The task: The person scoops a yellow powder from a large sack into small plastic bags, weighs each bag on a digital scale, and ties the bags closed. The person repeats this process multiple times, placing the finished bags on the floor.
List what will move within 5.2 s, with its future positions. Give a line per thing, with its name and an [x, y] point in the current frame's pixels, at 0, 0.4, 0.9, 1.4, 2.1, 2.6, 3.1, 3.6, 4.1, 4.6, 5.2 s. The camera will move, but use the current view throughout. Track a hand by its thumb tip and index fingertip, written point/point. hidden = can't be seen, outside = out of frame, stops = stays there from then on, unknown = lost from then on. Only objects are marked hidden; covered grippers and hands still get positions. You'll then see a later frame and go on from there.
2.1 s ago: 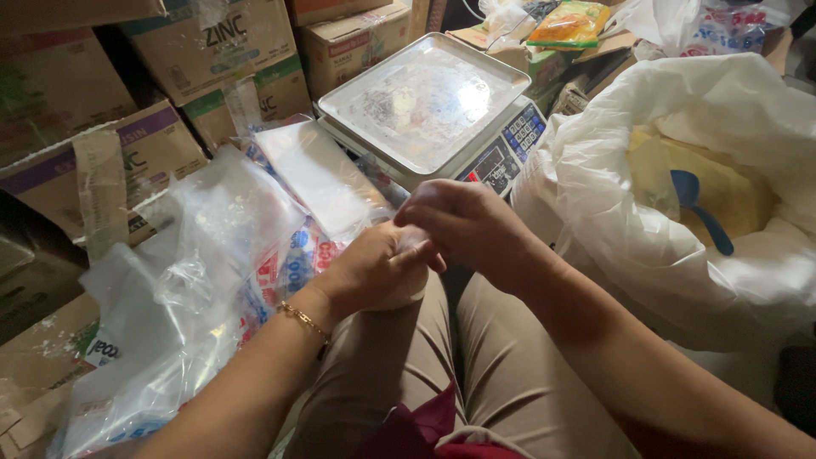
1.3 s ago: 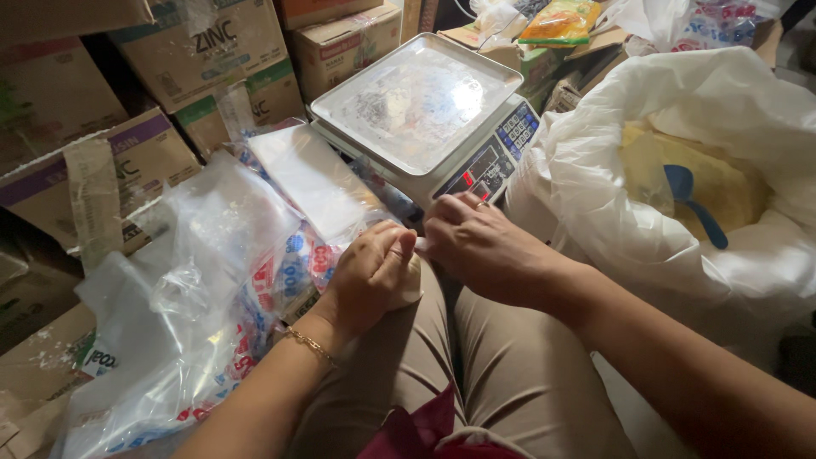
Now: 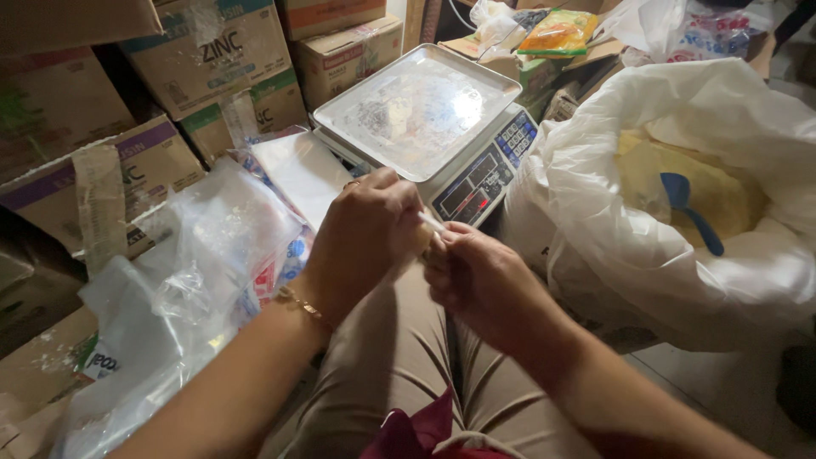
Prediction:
knotted plastic bag of yellow powder: [411, 249] [517, 211] [417, 293] [396, 282] [395, 285] [390, 285] [396, 281] [407, 276] [396, 278] [391, 278] [391, 286]
left hand: [416, 216]/[410, 214] [433, 168]/[442, 176] [415, 235]/[413, 231] [387, 229]/[394, 230] [392, 239]/[394, 237] [392, 244]/[399, 238] [399, 241]/[391, 228] [419, 262]/[409, 242] [395, 243]/[392, 232] [391, 237]/[385, 224] [389, 238]/[396, 233]
right hand: [450, 239]/[442, 242] [438, 216]/[413, 214] [424, 234]/[426, 229] [408, 250]/[413, 245] [404, 239]/[406, 230] [399, 253]/[407, 236] [406, 244]/[410, 235] [412, 245]/[417, 240] [396, 244]/[397, 237] [403, 243]/[407, 233] [394, 244]/[403, 234]

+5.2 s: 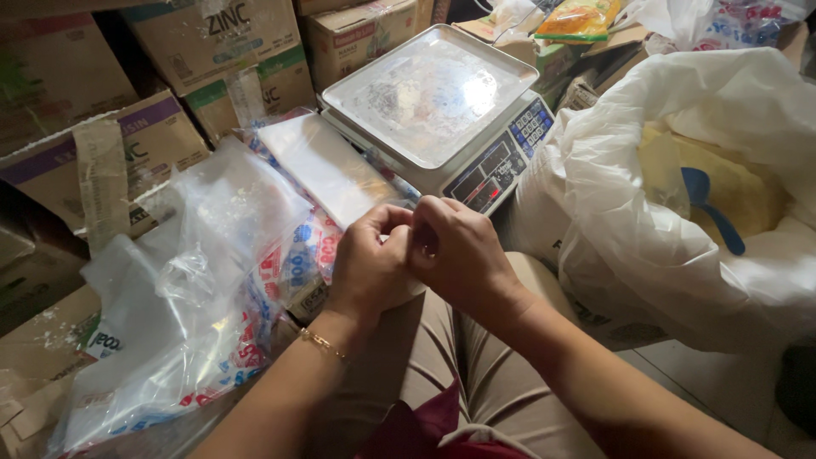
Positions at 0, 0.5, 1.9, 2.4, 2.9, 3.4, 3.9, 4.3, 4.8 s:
knotted plastic bag of yellow powder: [405, 278] [415, 271] [412, 265] [410, 267] [410, 265] [411, 266] [439, 269] [459, 267] [473, 263]
left hand: [404, 228]/[412, 224] [410, 229]/[418, 237] [425, 243]/[416, 231] [411, 234]/[406, 228] [421, 244]/[415, 232] [429, 263]/[412, 235] [452, 300]/[424, 247] [459, 296]/[436, 250] [414, 290]/[391, 255]
right hand: [411, 235]/[421, 225] [424, 225]/[437, 221] [439, 225]/[437, 220] [422, 222]/[427, 237] [430, 224]/[429, 231] [445, 230]/[438, 242] [476, 238]/[439, 250] [459, 282]/[433, 285] [489, 261]/[470, 246]

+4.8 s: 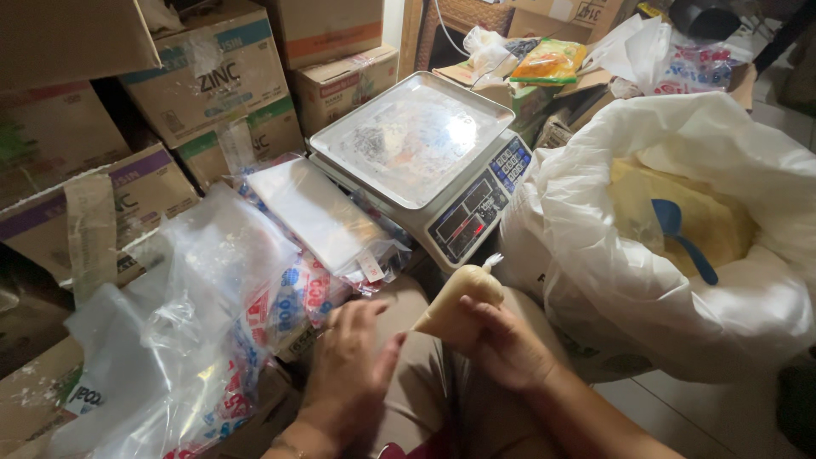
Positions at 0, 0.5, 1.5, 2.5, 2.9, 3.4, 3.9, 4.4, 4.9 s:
knotted plastic bag of yellow powder: [459, 306] [465, 304] [484, 295] [571, 317] [706, 389] outside outside outside outside
left hand: [399, 339]/[376, 302] [472, 371]/[451, 346] [447, 392]/[450, 354] [548, 324]/[557, 309] [710, 378]/[714, 365] outside outside [756, 448]/[766, 449] [657, 370]/[661, 371]
right hand: [474, 304]/[456, 289] [484, 301]/[469, 281] [508, 285]/[482, 281] [629, 312]/[575, 306] outside/[727, 354] outside outside outside [739, 364]/[712, 337]

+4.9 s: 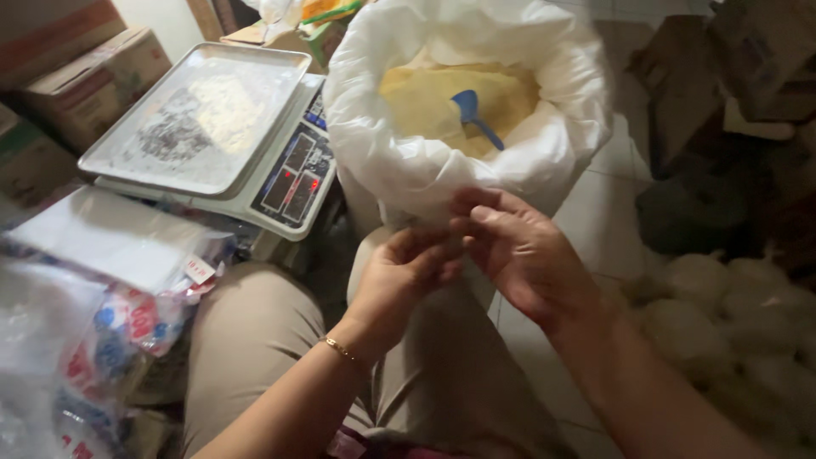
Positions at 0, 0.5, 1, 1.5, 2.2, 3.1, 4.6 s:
left hand: [443, 244]/[452, 243] [340, 266]/[359, 247] [190, 282]/[209, 264] outside [8, 206]/[13, 184] [77, 328]/[76, 312] [198, 296]/[203, 267]
right hand: [482, 210]/[463, 197] [382, 229]/[357, 224] [287, 260]/[263, 247] [252, 263]/[230, 253] [247, 268]/[225, 258] [256, 289]/[240, 281] [214, 264]/[207, 261]

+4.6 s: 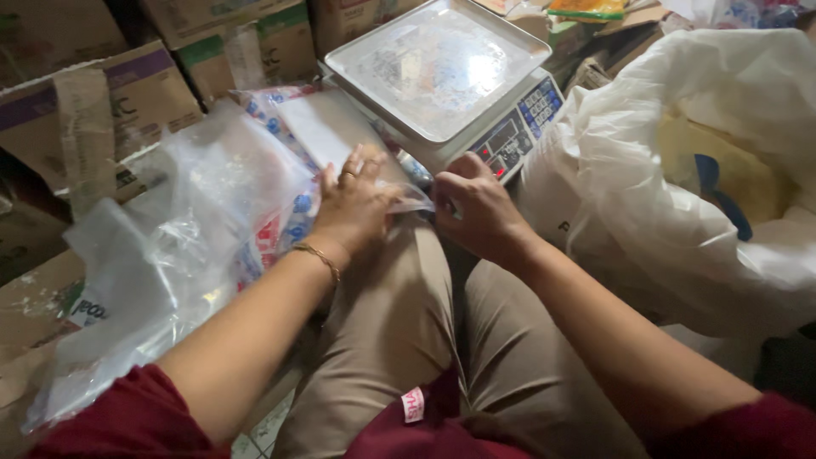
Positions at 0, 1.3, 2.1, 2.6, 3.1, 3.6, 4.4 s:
small clear open plastic bag: [402, 194] [537, 249] [500, 237] [528, 240] [530, 250] [567, 213] [605, 114]
clear plastic scoop container: [678, 158] [678, 158] [678, 158] [679, 148] [680, 139] [686, 124] [703, 111]
left hand: [390, 219]/[404, 196] [546, 219]/[511, 200] [493, 199]/[482, 201] [507, 224]/[525, 223] [518, 232]/[538, 231] [542, 196]/[565, 193] [580, 82]/[617, 68]
right hand: [439, 203]/[440, 199] [550, 215]/[566, 229] [529, 261]/[493, 228] [678, 183]/[647, 171] [643, 171]/[699, 147] [683, 137]/[694, 133] [740, 97]/[719, 134]

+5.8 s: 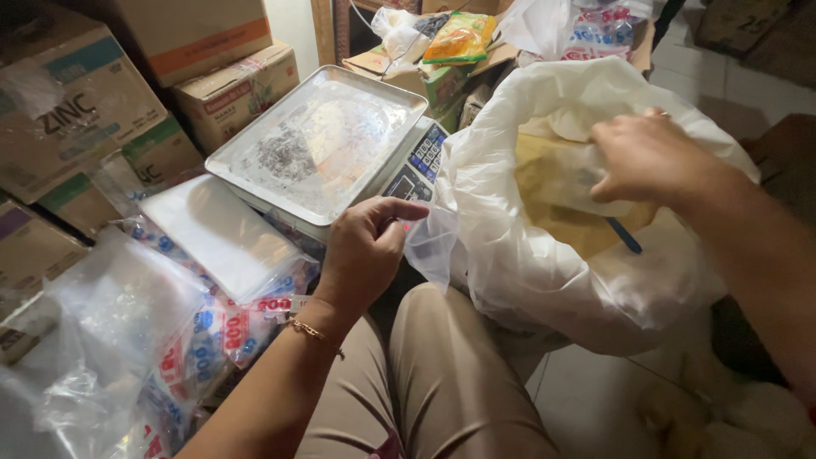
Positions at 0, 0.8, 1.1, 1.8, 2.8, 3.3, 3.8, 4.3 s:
small clear open plastic bag: [431, 242] [420, 245] [417, 239] [534, 41] [576, 202] [574, 198] [570, 184] [566, 185]
clear plastic scoop container: [580, 166] [542, 172] [533, 175] [592, 180] [683, 168] [687, 141] [713, 84] [616, 153]
left hand: [399, 226]/[421, 212] [385, 228]/[410, 216] [383, 226]/[407, 209] [471, 43]/[513, 20] [582, 177]/[582, 180] [592, 168]/[583, 167] [581, 165]/[579, 150] [574, 158]/[580, 156]
right hand: [594, 198]/[598, 144] [532, 196]/[555, 159] [511, 191]/[529, 169] [599, 203]/[590, 200] [724, 198]/[749, 136] [716, 150]/[747, 86] [737, 115]/[803, 24] [636, 174]/[630, 126]

